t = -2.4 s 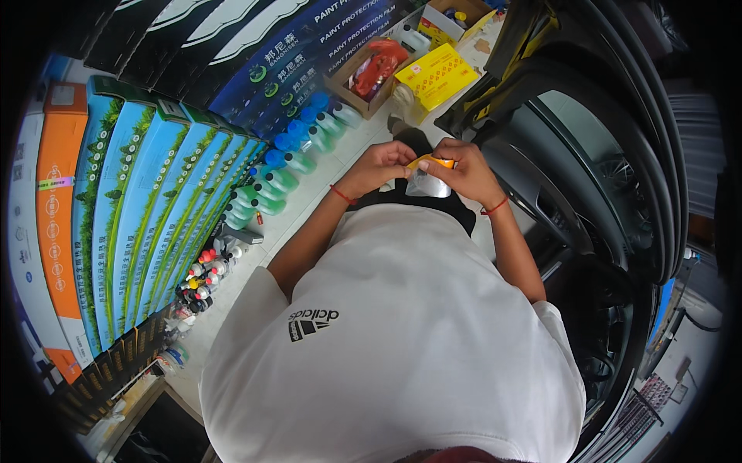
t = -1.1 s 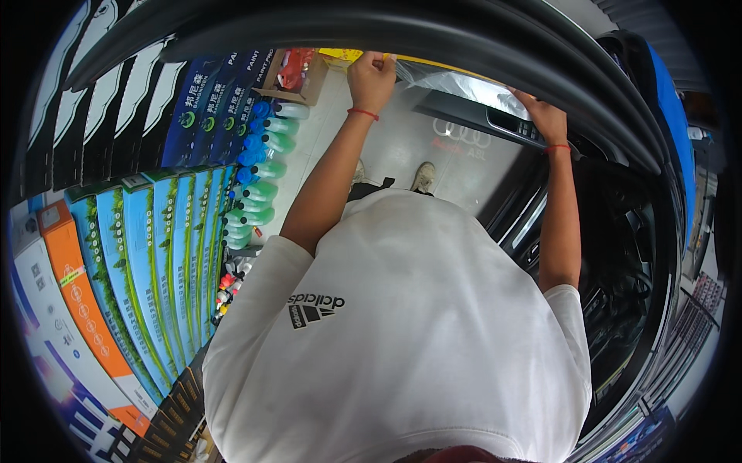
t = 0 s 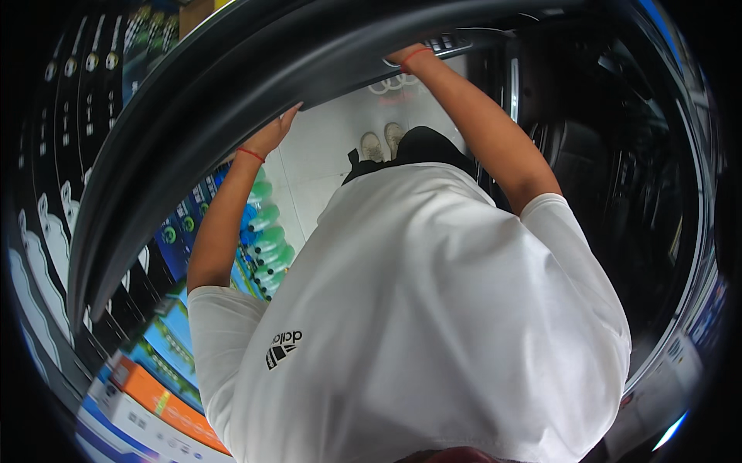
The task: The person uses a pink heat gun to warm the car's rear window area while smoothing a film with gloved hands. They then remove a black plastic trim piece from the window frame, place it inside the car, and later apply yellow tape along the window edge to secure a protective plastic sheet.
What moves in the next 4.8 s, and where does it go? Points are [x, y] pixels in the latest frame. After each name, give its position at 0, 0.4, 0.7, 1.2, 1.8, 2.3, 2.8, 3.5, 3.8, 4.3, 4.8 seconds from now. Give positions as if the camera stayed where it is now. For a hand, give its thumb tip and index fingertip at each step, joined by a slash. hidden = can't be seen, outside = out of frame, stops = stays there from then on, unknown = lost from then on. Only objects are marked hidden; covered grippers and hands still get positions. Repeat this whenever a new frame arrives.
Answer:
roll of yellow-taped masking film: [431, 22] [443, 20] [553, 33] [579, 31] [560, 19] [535, 17] [531, 20] [543, 197] [552, 233] [523, 169] [520, 186]
large clear plastic sheet with yellow tape edge: [356, 48] [371, 41] [462, 24] [510, 11] [483, 7] [466, 7] [468, 8] [410, 77] [449, 82] [443, 87] [413, 107]
left hand: [302, 105]/[283, 73] [328, 84]/[313, 48] [375, 61]/[363, 24] [494, 36]/[488, 0] [535, 39]/[535, 6] [549, 39]/[556, 14] [546, 42]/[549, 16] [588, 89]/[579, 73] [471, 152]/[463, 155] [365, 126]/[361, 128] [366, 224]/[367, 229]
right hand: [347, 44]/[363, 28] [423, 25]/[440, 9] [542, 27]/[554, 28] [571, 24]/[582, 32] [558, 12]/[562, 16] [532, 5]/[535, 9] [526, 9]/[526, 15] [541, 192]/[545, 185] [544, 214]/[546, 213] [525, 142]/[522, 144] [518, 172]/[514, 173]

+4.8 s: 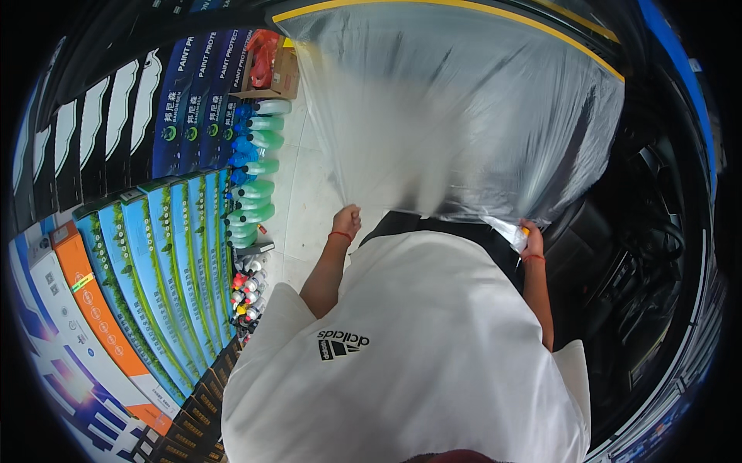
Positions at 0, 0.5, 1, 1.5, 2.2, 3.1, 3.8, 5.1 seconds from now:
roll of yellow-taped masking film: [519, 236] [541, 202] [561, 163] [579, 122] [616, 128] [616, 118] [622, 123] [619, 127]
large clear plastic sheet with yellow tape edge: [446, 116] [468, 100] [500, 86] [506, 61] [544, 60] stops
left hand: [355, 209]/[353, 215] [377, 37]/[368, 6] [309, 64]/[276, 43] [585, 100]/[597, 72] [608, 114]/[604, 96] [607, 142]/[598, 125] [621, 128]/[629, 110] [618, 119]/[623, 111]
right hand: [523, 222]/[519, 222] [486, 134]/[493, 106] [571, 81]/[586, 53] [587, 98]/[595, 88] [641, 112]/[627, 91] [615, 134]/[617, 128] [615, 133]/[616, 130] [617, 141]/[620, 136]

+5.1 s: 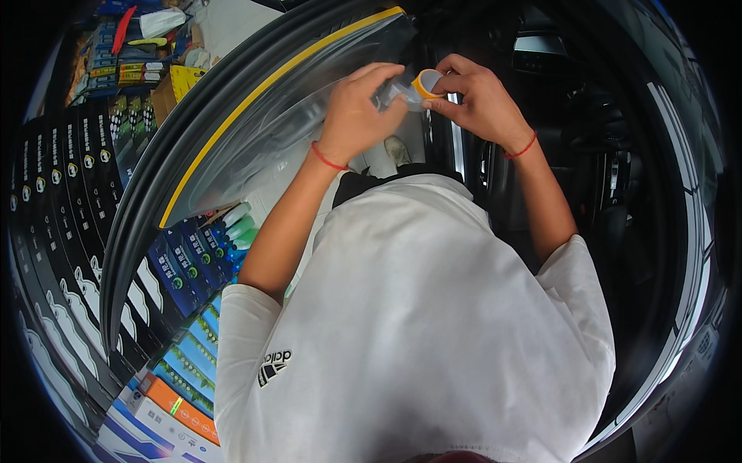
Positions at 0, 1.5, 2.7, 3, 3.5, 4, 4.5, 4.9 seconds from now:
roll of yellow-taped masking film: [424, 86] [629, 274] [548, 168] [511, 143] [461, 105] [452, 42] [446, 40] [440, 43]
short clear plastic sheet with yellow tape edge: hidden [434, 348] [277, 305] [370, 170] [381, 85] [396, 49] [394, 55] [384, 53]
left hand: [398, 93]/[402, 73] [243, 343]/[221, 357] [205, 326]/[134, 298] [352, 105]/[326, 102] [369, 48]/[354, 52] [369, 7]/[356, 18] [363, 5]/[346, 9] [364, 6]/[346, 17]
right hand: [431, 107]/[435, 94] [579, 367]/[617, 336] [545, 150]/[544, 147] [480, 111]/[468, 110] [407, 73]/[404, 76] [409, 12]/[413, 15] [399, 6]/[411, 10] [391, 8]/[403, 11]

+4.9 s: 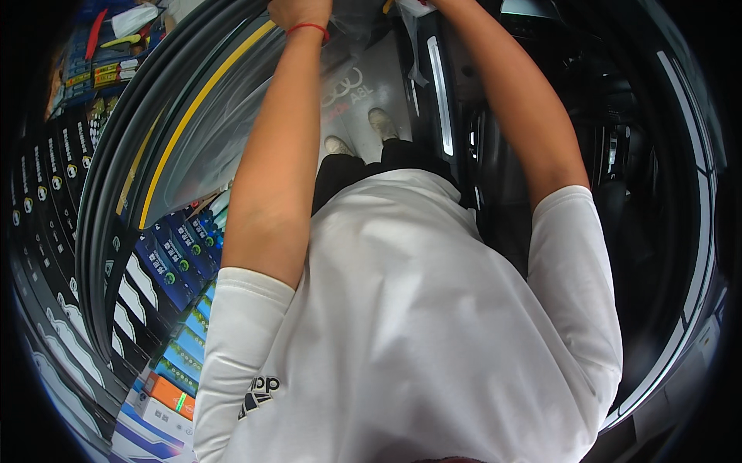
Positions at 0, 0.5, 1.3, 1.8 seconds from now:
short clear plastic sheet with yellow tape edge: [354, 21] [361, 22] [368, 27] [369, 24]
left hand: outside [348, 2]/outside [361, 3]/outside [354, 5]/outside

